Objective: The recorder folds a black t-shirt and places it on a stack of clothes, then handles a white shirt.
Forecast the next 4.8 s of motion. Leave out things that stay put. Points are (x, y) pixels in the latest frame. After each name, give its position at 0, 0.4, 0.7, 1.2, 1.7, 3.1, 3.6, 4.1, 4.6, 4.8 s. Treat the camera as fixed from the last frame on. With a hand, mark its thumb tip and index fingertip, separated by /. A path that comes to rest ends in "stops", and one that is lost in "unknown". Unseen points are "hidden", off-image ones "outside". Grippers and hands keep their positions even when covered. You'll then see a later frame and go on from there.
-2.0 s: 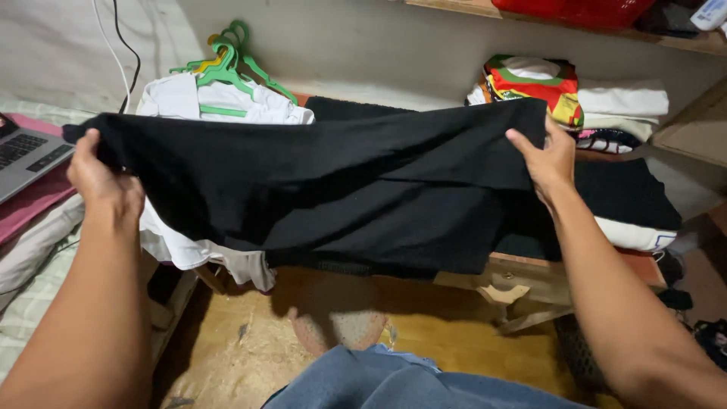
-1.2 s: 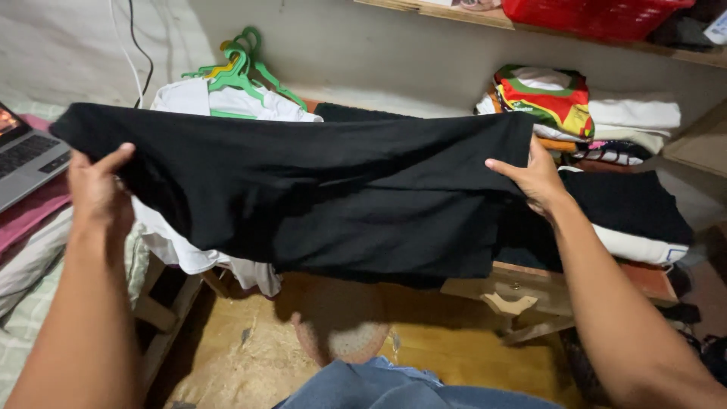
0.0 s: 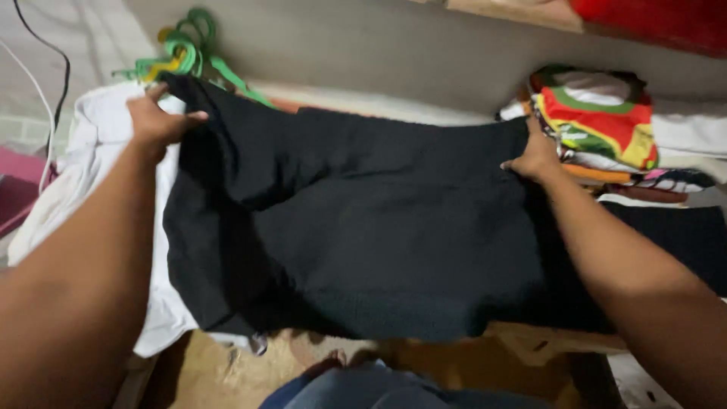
black t-shirt: (352, 204) (345, 217) (331, 232) (328, 230) (312, 225) (321, 224) (313, 220) (309, 217) stops
left hand: (203, 117)/(176, 91) (268, 205)/(232, 197) (242, 189)/(218, 185) (241, 188)/(228, 183) (236, 192)/(227, 188) (218, 176)/(225, 170) (254, 199)/(246, 182) (240, 162)/(237, 151) (238, 186)/(212, 121) (227, 195)/(192, 139)
right hand: (505, 163)/(536, 119) (343, 208)/(330, 195) (288, 219)/(251, 186) (276, 212)/(244, 183) (266, 196)/(249, 176) (279, 182)/(274, 178) (268, 201)/(262, 178) (249, 177)/(258, 154) (271, 171)/(274, 160) (270, 170)/(266, 154)

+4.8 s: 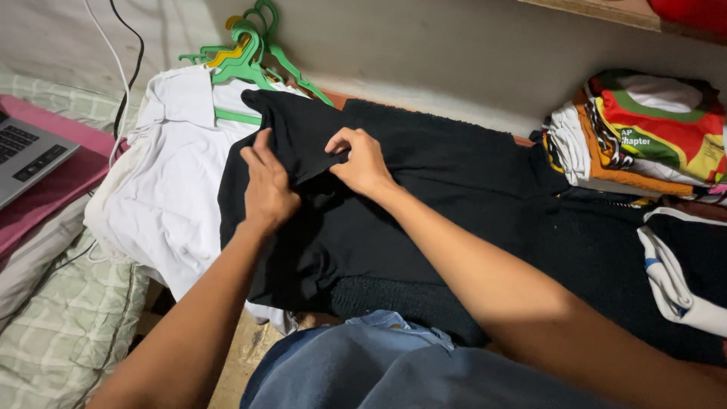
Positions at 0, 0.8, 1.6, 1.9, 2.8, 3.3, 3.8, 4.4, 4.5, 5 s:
black t-shirt: (369, 214) (368, 211) (370, 215) (367, 215) (375, 206) (376, 210) (378, 214) (379, 216) (385, 217) (397, 226)
left hand: (290, 188)/(265, 129) (249, 160)/(270, 151) (268, 185)/(266, 169) (260, 154)/(272, 138) (237, 123)/(240, 135) (235, 109)/(227, 109) (301, 145)/(280, 145) (284, 152)/(269, 151) (281, 165)/(262, 159) (263, 228)/(220, 241)
right hand: (335, 165)/(333, 149) (379, 152)/(372, 149) (366, 163)/(372, 150) (366, 154)/(359, 134) (372, 148)/(378, 130) (373, 152)/(379, 130) (378, 154)/(379, 134) (521, 215)/(546, 195) (541, 228)/(577, 216) (568, 279)/(592, 276)

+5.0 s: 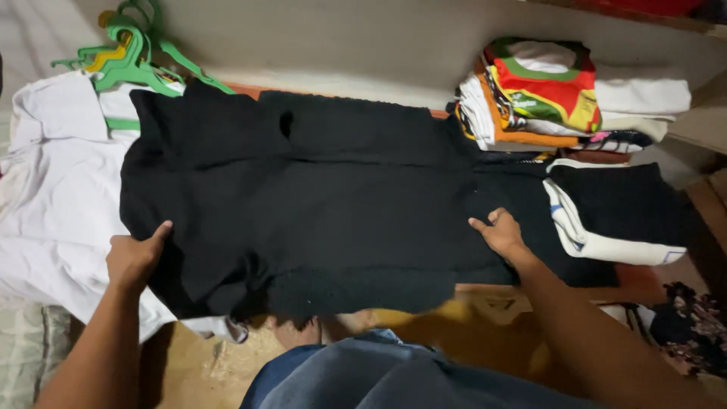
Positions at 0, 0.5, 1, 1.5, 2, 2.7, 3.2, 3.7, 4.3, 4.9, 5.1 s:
black t-shirt: (307, 199) (310, 193) (298, 143) (304, 143) (295, 153) (298, 188) (295, 186) (302, 192) (297, 188) (290, 193) (286, 195)
left hand: (167, 222)/(122, 244) (124, 235)/(117, 265) (126, 143)/(109, 136) (146, 156)/(134, 170) (115, 153)/(101, 163) (113, 232)/(102, 240) (91, 189)/(76, 199) (191, 179)/(168, 161) (216, 156)/(208, 137) (185, 140)/(181, 132) (174, 132)/(177, 131)
right hand: (470, 221)/(492, 215) (484, 222)/(493, 216) (473, 147)/(472, 147) (454, 149)/(470, 167) (452, 140)/(461, 143) (451, 171)/(466, 164) (468, 163)/(477, 162) (400, 181)/(395, 164) (366, 170)/(365, 159) (238, 154)/(237, 153) (221, 156)/(244, 169)

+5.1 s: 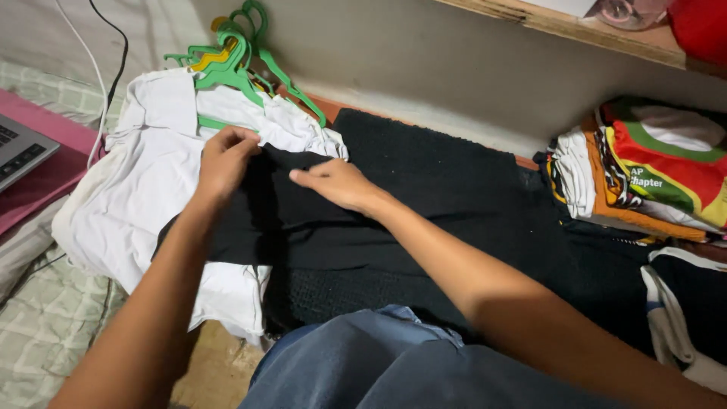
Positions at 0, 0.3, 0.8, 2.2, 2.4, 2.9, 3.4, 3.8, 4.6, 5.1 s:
black t-shirt: (352, 224) (354, 218) (362, 220) (361, 209) (362, 210) (364, 215) (360, 212) (369, 221) (365, 214) (368, 219)
left hand: (255, 140)/(257, 139) (249, 138)/(269, 149) (266, 129)/(271, 126) (227, 84)/(223, 94) (223, 98)/(223, 102) (220, 169)/(216, 187) (199, 211)/(181, 214) (252, 172)/(241, 165) (235, 133)/(257, 157) (260, 182)/(247, 202)
right hand: (297, 174)/(316, 190) (292, 158)/(292, 149) (295, 147)/(286, 122) (330, 148)/(336, 138) (342, 131)/(345, 123) (362, 172)/(365, 176) (353, 189)/(356, 181) (348, 186)/(357, 179) (371, 180)/(368, 171) (351, 211)/(364, 202)

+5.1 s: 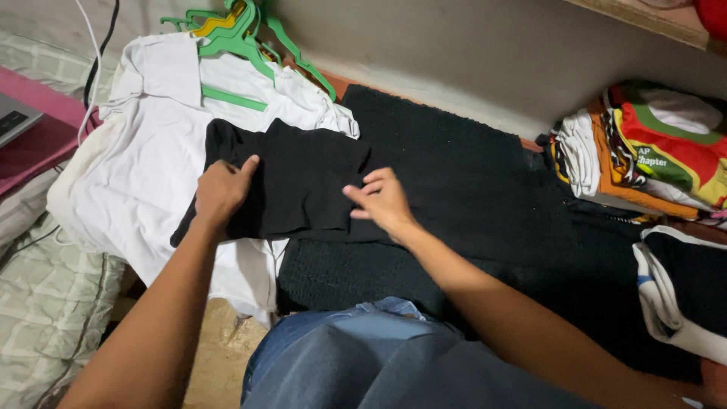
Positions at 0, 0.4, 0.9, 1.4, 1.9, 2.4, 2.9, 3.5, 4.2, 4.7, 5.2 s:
black t-shirt: (363, 199) (362, 192) (363, 190) (360, 188) (364, 195) (374, 198) (371, 197) (344, 192) (340, 197) (355, 191) (356, 190)
left hand: (254, 159)/(239, 179) (258, 143)/(251, 128) (209, 165)/(189, 166) (204, 180)/(185, 181) (278, 167)/(269, 149) (421, 225)/(406, 189) (474, 240)/(464, 213) (428, 190)/(405, 183) (435, 188)/(404, 187) (438, 187)/(429, 165) (448, 218)/(457, 172)
right hand: (347, 190)/(361, 182) (341, 206)/(337, 185) (336, 207)/(336, 176) (372, 192)/(376, 165) (486, 202)/(491, 182) (549, 228)/(567, 212) (539, 207)/(536, 204) (461, 206)/(461, 182) (472, 222)/(479, 189) (522, 205)/(529, 173) (466, 215)/(478, 177)

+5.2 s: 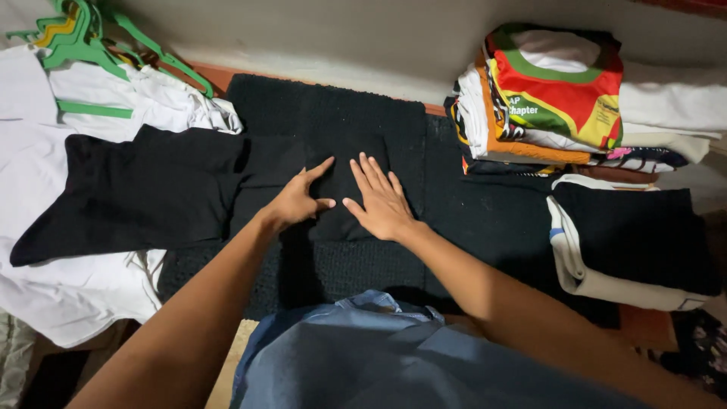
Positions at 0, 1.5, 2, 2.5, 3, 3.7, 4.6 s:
black t-shirt: (222, 191) (289, 199) (291, 199) (291, 199) (287, 200) (292, 196) (283, 199)
left hand: (332, 206)/(334, 155) (369, 219)/(362, 175) (368, 225)/(374, 189) (378, 209)/(376, 188) (389, 188)/(345, 168) (422, 182)/(395, 142) (397, 212)/(394, 169)
right hand: (346, 200)/(354, 157) (420, 208)/(440, 160) (380, 201)/(388, 170) (419, 200)/(423, 173) (438, 221)/(445, 184) (446, 188)/(447, 161) (406, 188)/(403, 162)

